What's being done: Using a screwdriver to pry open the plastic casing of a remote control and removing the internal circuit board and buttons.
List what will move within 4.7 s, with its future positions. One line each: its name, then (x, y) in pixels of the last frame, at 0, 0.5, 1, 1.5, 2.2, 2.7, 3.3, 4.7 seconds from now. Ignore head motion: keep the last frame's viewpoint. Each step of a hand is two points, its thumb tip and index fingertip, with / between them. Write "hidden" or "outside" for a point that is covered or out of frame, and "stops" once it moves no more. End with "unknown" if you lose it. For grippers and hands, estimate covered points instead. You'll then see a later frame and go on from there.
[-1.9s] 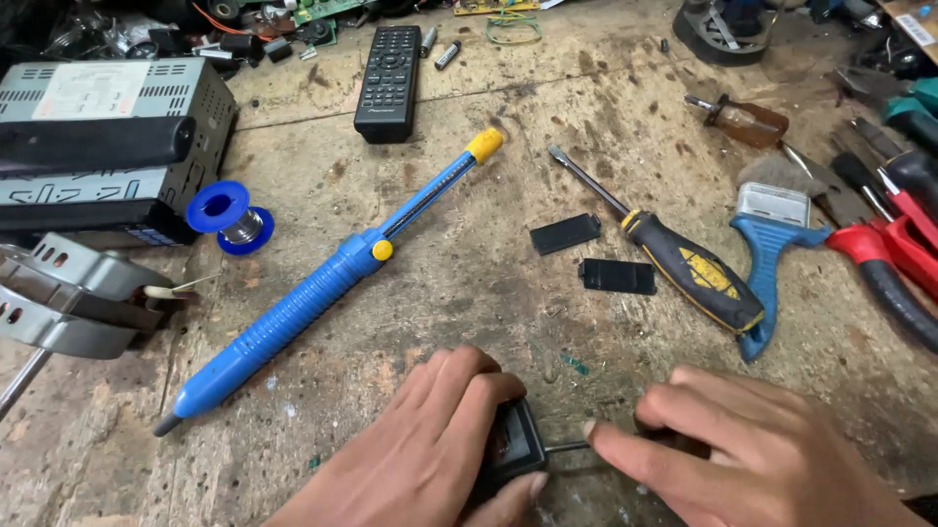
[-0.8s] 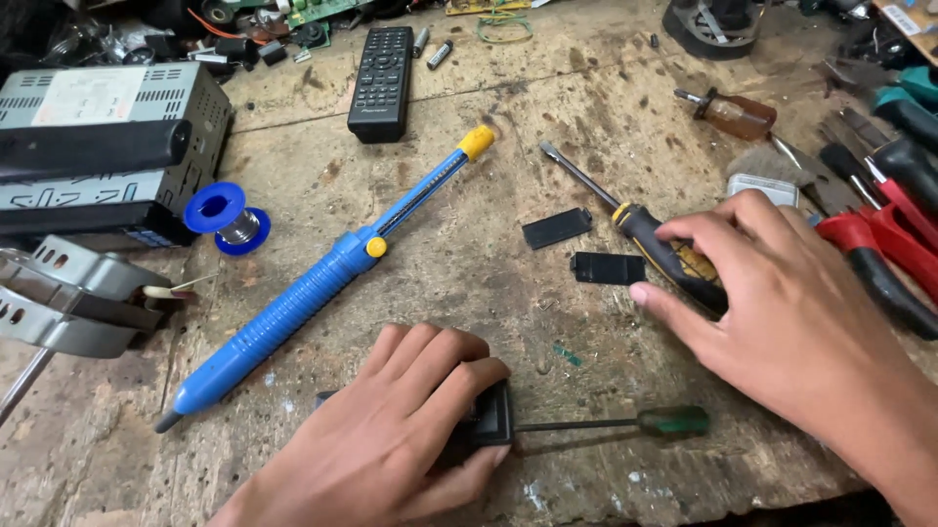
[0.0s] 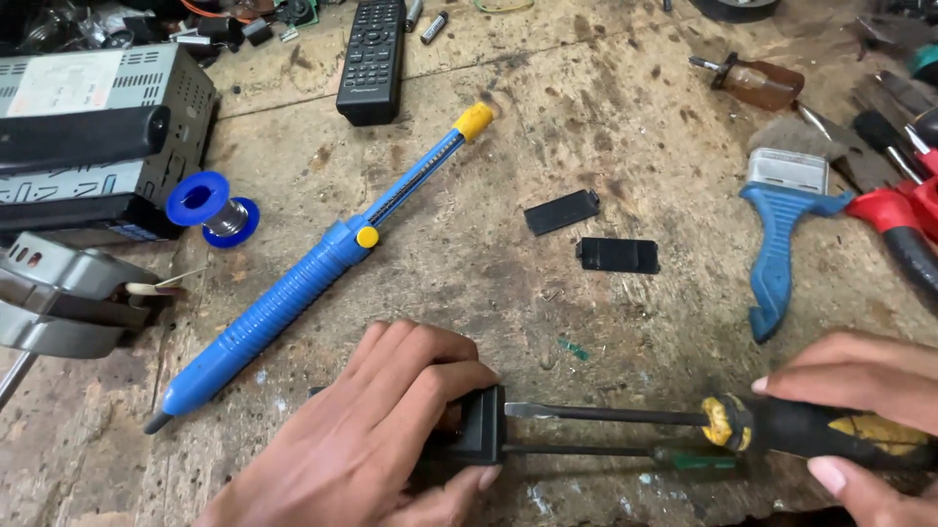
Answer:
black remote control with open battery compartment: (447, 427) (446, 431) (407, 428) (401, 430) (405, 423) stops
black and yellow flathead screwdriver: (740, 425) (732, 426) (727, 430) (719, 433) (718, 423) (713, 420) (699, 409) (707, 415)
left hand: (497, 472)/(492, 380) (524, 481)/(493, 393) (531, 463)/(492, 407) (527, 468)/(488, 411) (542, 445)/(491, 408) (542, 451)/(493, 407) (540, 446)/(488, 404) (540, 456)/(486, 401)
right hand: (811, 454)/(745, 384) (797, 449)/(739, 394) (767, 455)/(736, 400) (761, 455)/(726, 403) (763, 451)/(731, 392) (750, 450)/(737, 391) (732, 429)/(707, 390) (738, 439)/(731, 381)

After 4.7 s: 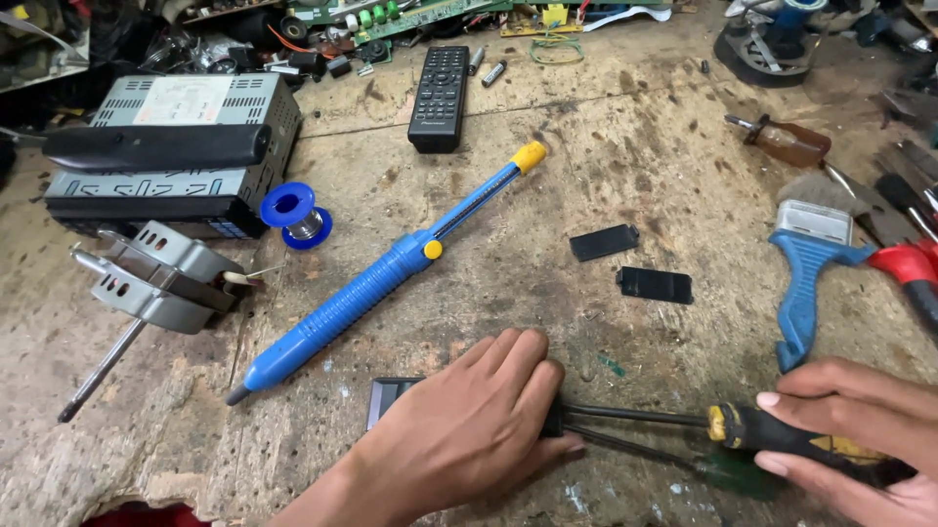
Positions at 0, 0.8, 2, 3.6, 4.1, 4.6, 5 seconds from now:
black remote control with open battery compartment: (465, 408) (466, 408) (440, 385) (476, 394) (475, 395) (464, 397) (472, 398)
small green-handled screwdriver: (674, 460) (674, 460) (673, 405) hidden (701, 414) (684, 433) (673, 445)
black and yellow flathead screwdriver: (740, 426) (736, 418) (675, 388) stops
left hand: (588, 448)/(539, 398) (590, 463)/(551, 381) (443, 411)/(452, 356) (463, 424)/(467, 381) (467, 426)/(466, 382) (459, 422)/(487, 354) (468, 425)/(488, 356)
right hand: (765, 458)/(760, 403) (757, 440)/(751, 403) (688, 410)/(658, 390) unknown

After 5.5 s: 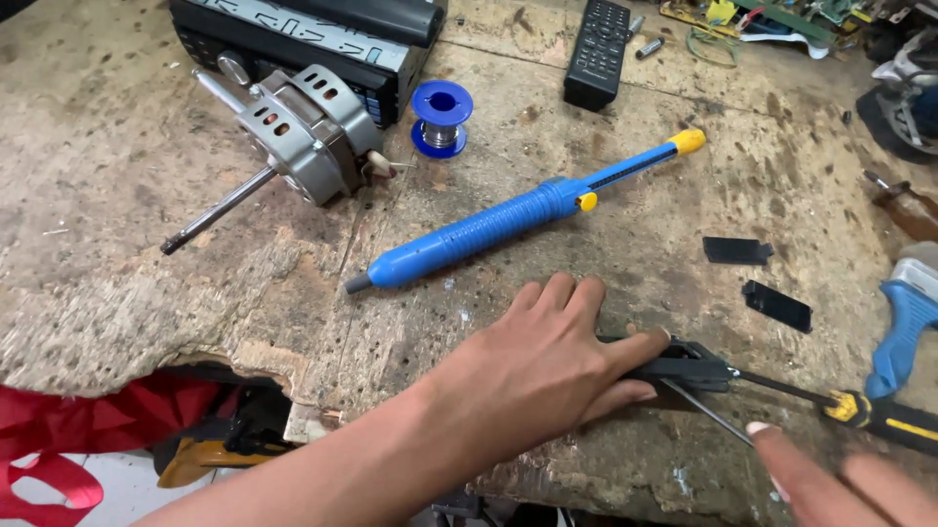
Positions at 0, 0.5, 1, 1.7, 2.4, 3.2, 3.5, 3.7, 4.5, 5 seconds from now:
black remote control with open battery compartment: (639, 365) (639, 365) (643, 361) (636, 347) (642, 343) (648, 328) (650, 327) (654, 325) (699, 330) (718, 307)
small green-handled screwdriver: (754, 462) (730, 464) (730, 463) (717, 449) (722, 452) (719, 429) (752, 442) (837, 407) hidden hidden
left hand: (654, 392)/(657, 333) (651, 400)/(669, 329) (658, 391)/(674, 333) (648, 383)/(663, 328) (646, 372)/(653, 331) (624, 353)/(641, 330) (624, 350)/(640, 332) (641, 359)/(632, 338) (770, 381)/(726, 286) (755, 320)/(745, 269)

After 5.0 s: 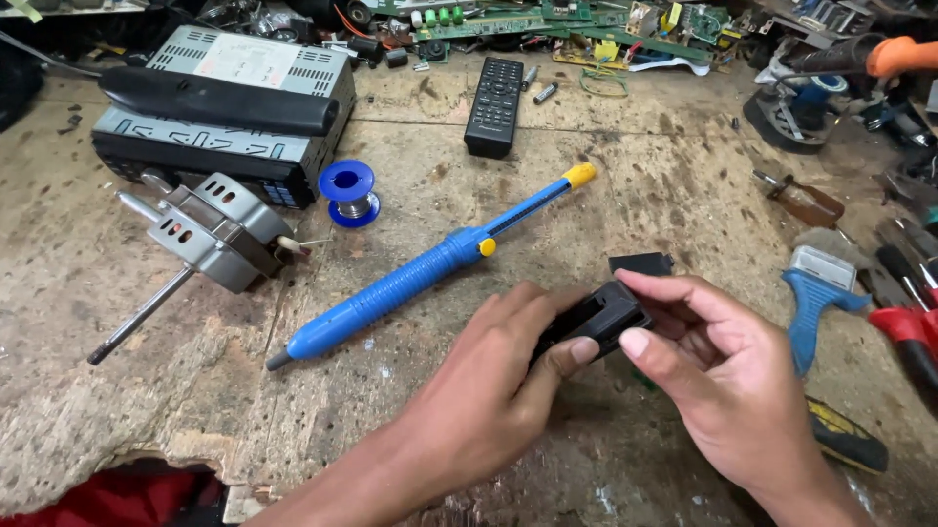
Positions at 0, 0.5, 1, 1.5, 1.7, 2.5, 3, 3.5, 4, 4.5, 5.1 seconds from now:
black remote control with open battery compartment: (575, 334) (600, 331) (571, 325) (548, 346) (540, 349) (534, 336) (531, 335) (533, 336) (538, 338) (539, 338) (527, 339)
black and yellow flathead screwdriver: (821, 419) (821, 419) (821, 419) (735, 382) (739, 386) (690, 451) (688, 455) (698, 453) (692, 458) (691, 462) (692, 426)
left hand: (587, 345)/(590, 297) (601, 398)/(609, 302) (585, 403)/(559, 361) (518, 421)/(523, 381) (505, 423)/(507, 385) (476, 403)/(486, 364) (473, 400)/(497, 362) (460, 393)/(502, 376) (497, 406)/(506, 383) (507, 410)/(505, 395) (497, 435)/(482, 380)
right hand: (628, 337)/(618, 281) (618, 396)/(669, 323) (577, 424)/(611, 370) (706, 400)/(719, 364) (725, 407)/(727, 368) (685, 462)/(656, 412) (683, 459)/(655, 412) (693, 456)/(672, 410) (680, 460)/(664, 426) (682, 456)/(674, 428) (681, 430)/(672, 404)

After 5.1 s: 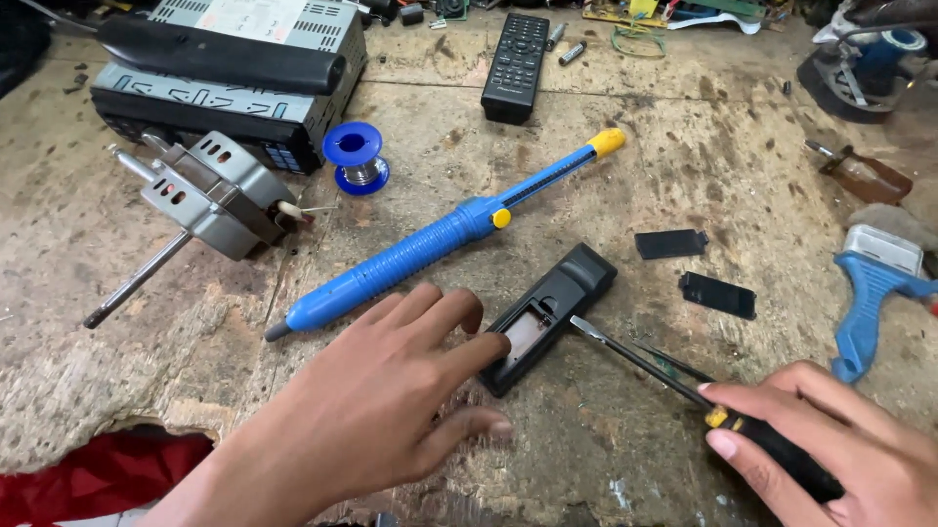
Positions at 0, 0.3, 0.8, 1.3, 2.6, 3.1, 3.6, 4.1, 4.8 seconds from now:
black and yellow flathead screwdriver: (728, 422) (722, 426) (721, 428) (722, 432) (728, 433) (717, 435) (716, 433) (707, 435) (719, 418)
left hand: (508, 420)/(495, 360) (518, 389)/(512, 351) (536, 365)/(516, 350) (538, 379)/(508, 360) (526, 369)/(496, 360) (522, 370)/(489, 361) (527, 379)/(505, 356) (523, 385)/(510, 367) (518, 388)/(510, 356)
right hand: (715, 425)/(706, 396) (709, 426)/(703, 405) (709, 429)/(695, 405) (711, 432)/(697, 408) (711, 441)/(692, 401) (702, 441)/(675, 409) (703, 439)/(678, 410) (694, 440)/(679, 409) (708, 425)/(698, 393)

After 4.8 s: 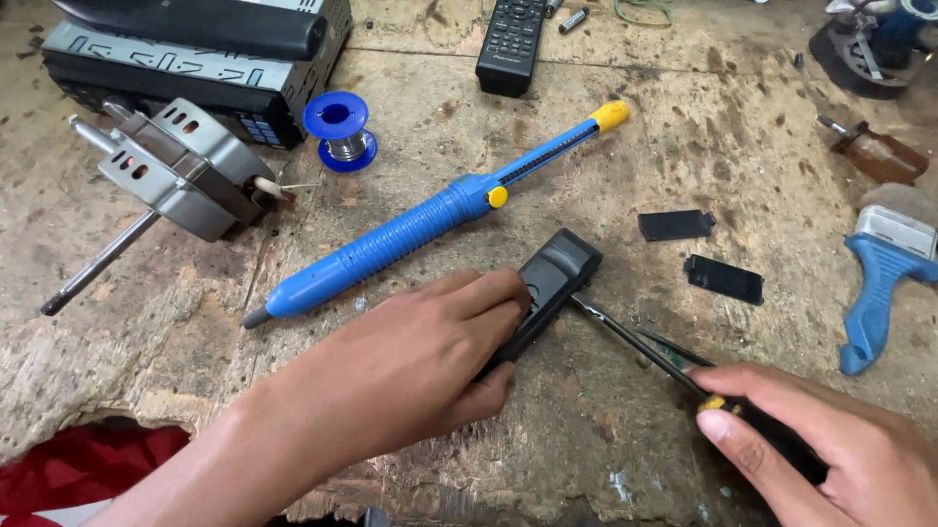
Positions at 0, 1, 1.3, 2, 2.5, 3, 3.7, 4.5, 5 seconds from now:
black remote control with open battery compartment: (533, 303) (541, 308) (521, 301) (671, 318) (689, 326) (680, 335) (629, 374) (629, 357) (631, 317)
black and yellow flathead screwdriver: (723, 408) (708, 395) (801, 359) (873, 305) stops
left hand: (511, 380)/(502, 345) (523, 380)/(499, 355) (503, 359)/(487, 344) (641, 402)/(610, 387) (665, 424)/(628, 397) (630, 451)/(578, 392) (662, 435)/(661, 304) (663, 425)/(663, 300) (684, 341)/(654, 275)
right hand: (710, 415)/(698, 381) (703, 414)/(686, 371) (773, 379)/(774, 325) (704, 379)/(681, 279) (693, 367)/(683, 267) (652, 397)/(670, 293) (594, 442)/(623, 329) (600, 428)/(635, 301) (608, 377)/(643, 262)

